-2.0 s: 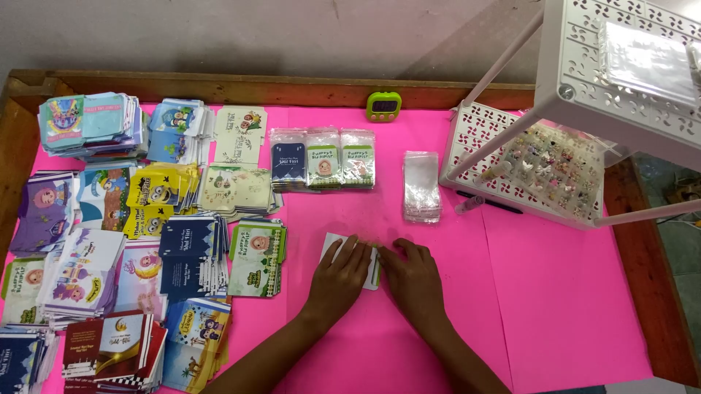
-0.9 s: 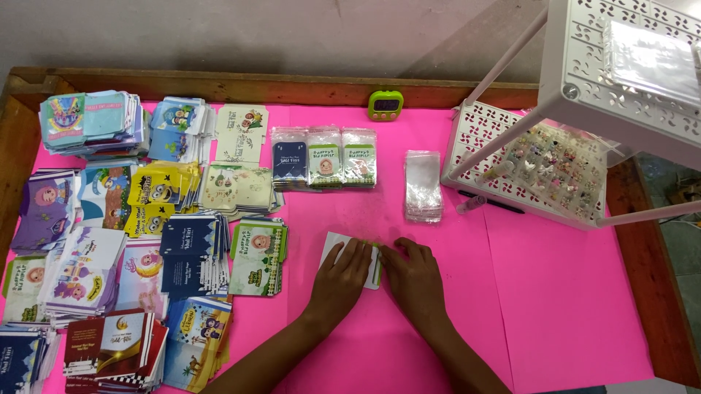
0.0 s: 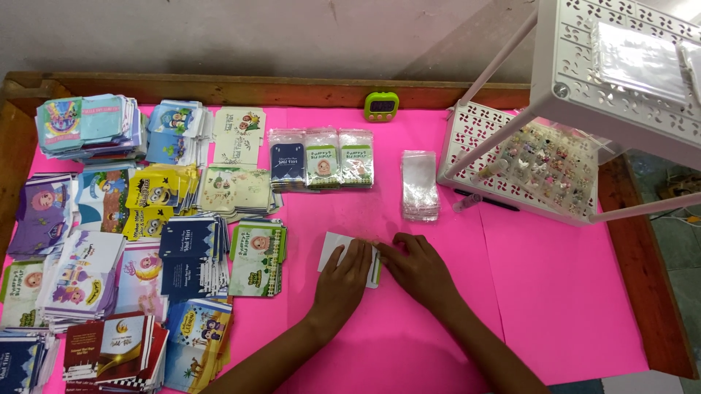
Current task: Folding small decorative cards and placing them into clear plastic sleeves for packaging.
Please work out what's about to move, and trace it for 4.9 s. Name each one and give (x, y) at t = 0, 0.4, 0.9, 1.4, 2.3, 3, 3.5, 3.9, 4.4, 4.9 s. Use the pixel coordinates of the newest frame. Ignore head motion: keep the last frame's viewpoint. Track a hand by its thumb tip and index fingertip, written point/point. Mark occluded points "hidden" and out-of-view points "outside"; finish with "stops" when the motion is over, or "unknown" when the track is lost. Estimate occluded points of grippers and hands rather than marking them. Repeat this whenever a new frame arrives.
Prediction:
green and white printed card envelope: (352, 259) (352, 259) (349, 258) (351, 257) (355, 259) (353, 263) (357, 266) (363, 244) (383, 221) (389, 226)
left hand: (357, 263)/(368, 243) (368, 261)/(362, 242) (359, 262)/(364, 247) (357, 259)/(364, 247) (373, 263)/(367, 248) (372, 263)/(367, 249) (362, 263)/(365, 256) (380, 274)/(384, 269) (371, 257)/(363, 241) (367, 252)/(361, 230)
right hand: (385, 257)/(380, 244) (384, 260)/(388, 252) (363, 234)/(377, 253) (360, 238)/(375, 252) (371, 244)/(380, 255) (381, 251)/(388, 240) (377, 264)/(387, 266) (385, 255)/(383, 252) (376, 252)/(376, 260) (383, 247)/(376, 260)

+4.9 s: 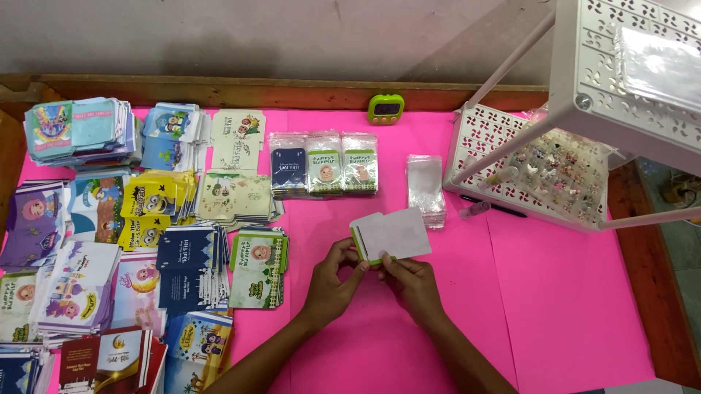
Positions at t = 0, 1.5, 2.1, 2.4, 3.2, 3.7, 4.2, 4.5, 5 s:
green and white printed card envelope: (390, 236) (378, 231) (374, 241) (363, 251) (356, 255) stops
left hand: (366, 264)/(360, 240) (358, 258)/(351, 242) (356, 263)/(355, 247) (355, 275)/(354, 269) stops
right hand: (383, 258)/(376, 272) (391, 253)/(385, 254) (390, 248)/(399, 236) (386, 254)/(383, 241) (379, 270)/(365, 262) (378, 271)/(363, 263) (382, 262)/(369, 240) (365, 261)/(359, 236) (371, 258)/(360, 239)

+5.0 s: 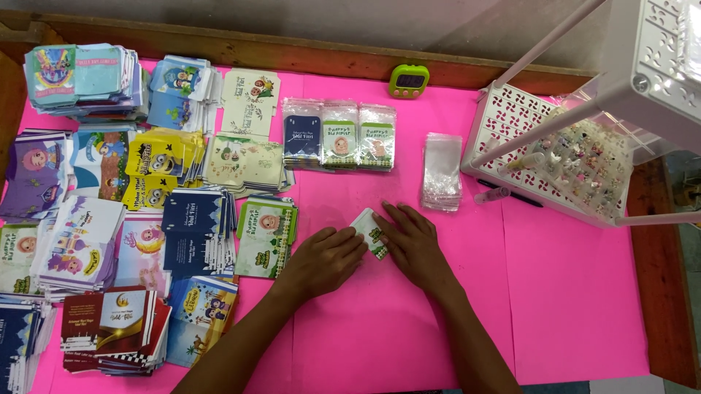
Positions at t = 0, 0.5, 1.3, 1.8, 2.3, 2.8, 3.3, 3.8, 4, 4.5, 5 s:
right hand: (383, 238)/(373, 218) (395, 229)/(382, 212) (391, 232)/(383, 219) (391, 232)/(384, 219) (391, 232)/(383, 218) (393, 239)/(374, 216) (391, 238)/(375, 215) (386, 243)/(376, 215) (381, 244)/(378, 215) (389, 240)/(383, 217) (380, 217)/(381, 231)

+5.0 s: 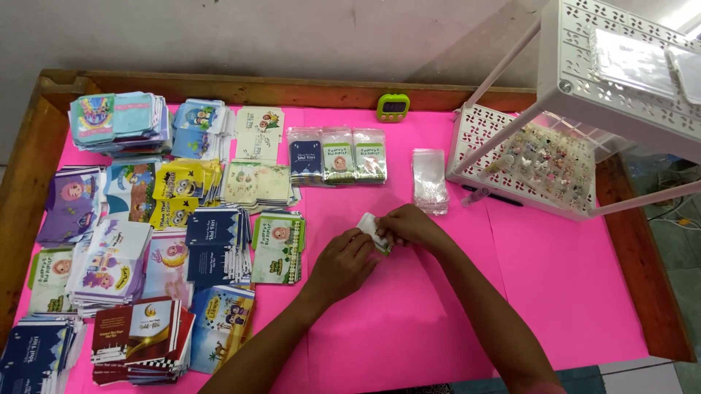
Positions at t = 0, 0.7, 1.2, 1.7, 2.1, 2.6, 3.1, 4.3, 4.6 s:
left hand: (379, 256)/(374, 249) (372, 255)/(372, 238) (378, 256)/(371, 234) (383, 258)/(371, 228) (382, 256)/(371, 227) (380, 256)/(370, 227) (355, 234)/(353, 217) (352, 246)/(368, 230) (384, 260)/(368, 241)
right hand: (378, 223)/(381, 236) (375, 228)/(382, 242) (369, 226)/(379, 240) (390, 233)/(399, 245) (401, 238)/(412, 253) (384, 253)/(394, 239) (389, 245)/(386, 245) (400, 253)/(407, 263) (381, 240)/(388, 236)

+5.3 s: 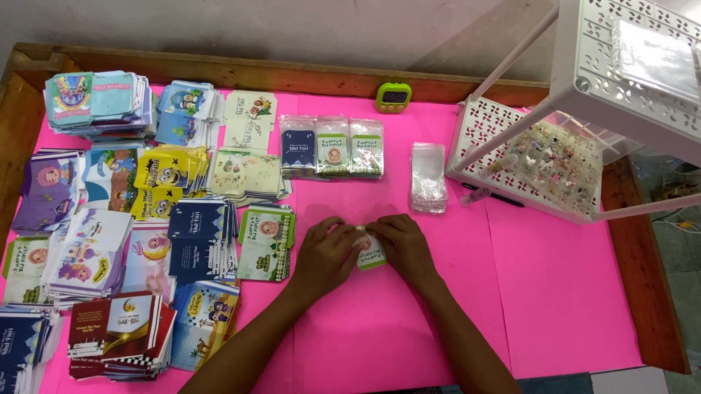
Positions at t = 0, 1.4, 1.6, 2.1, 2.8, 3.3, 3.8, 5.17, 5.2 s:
left hand: (359, 246)/(361, 234) (358, 249)/(362, 236) (359, 250)/(362, 237) (369, 252)/(364, 227) (360, 245)/(360, 218) (355, 239)/(357, 231) (359, 242)/(364, 238) (357, 234)/(356, 226) (359, 234)/(357, 224)
right hand: (377, 232)/(369, 227) (365, 228)/(375, 237) (382, 228)/(389, 236) (403, 230)/(408, 239) (375, 243)/(382, 234) (370, 242)/(377, 221) (368, 242)/(369, 231) (381, 233)/(380, 228) (379, 236)/(377, 231)

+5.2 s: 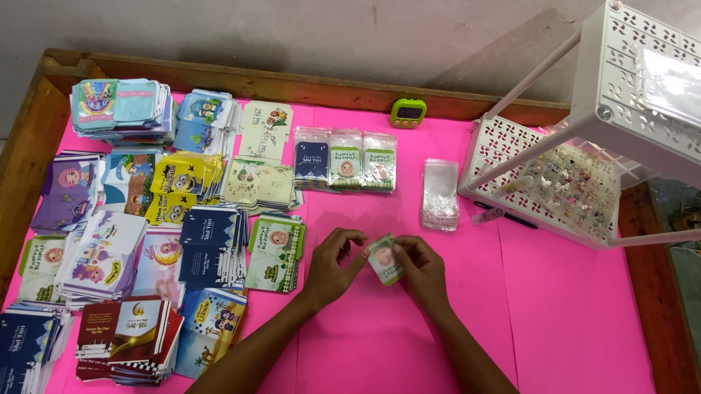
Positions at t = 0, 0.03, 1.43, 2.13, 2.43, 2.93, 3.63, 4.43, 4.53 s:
green and white printed card envelope: (384, 259) (384, 262) (387, 253) (387, 239) (380, 233) (385, 264) (378, 267) (370, 262) (373, 264)
left hand: (367, 249)/(366, 241) (368, 249)/(367, 239) (366, 249)/(367, 235) (369, 250)/(370, 251) (365, 246)/(366, 248) (373, 261)/(373, 262) (375, 255)/(375, 258) (354, 240)/(357, 237) (358, 246)/(362, 241)
right hand: (390, 249)/(390, 244) (388, 252)/(387, 246) (388, 249)/(386, 243) (386, 257)/(403, 232) (401, 248)/(417, 229) (388, 254)/(386, 245) (382, 263)/(381, 261) (435, 230)/(439, 216) (434, 227)/(442, 211)

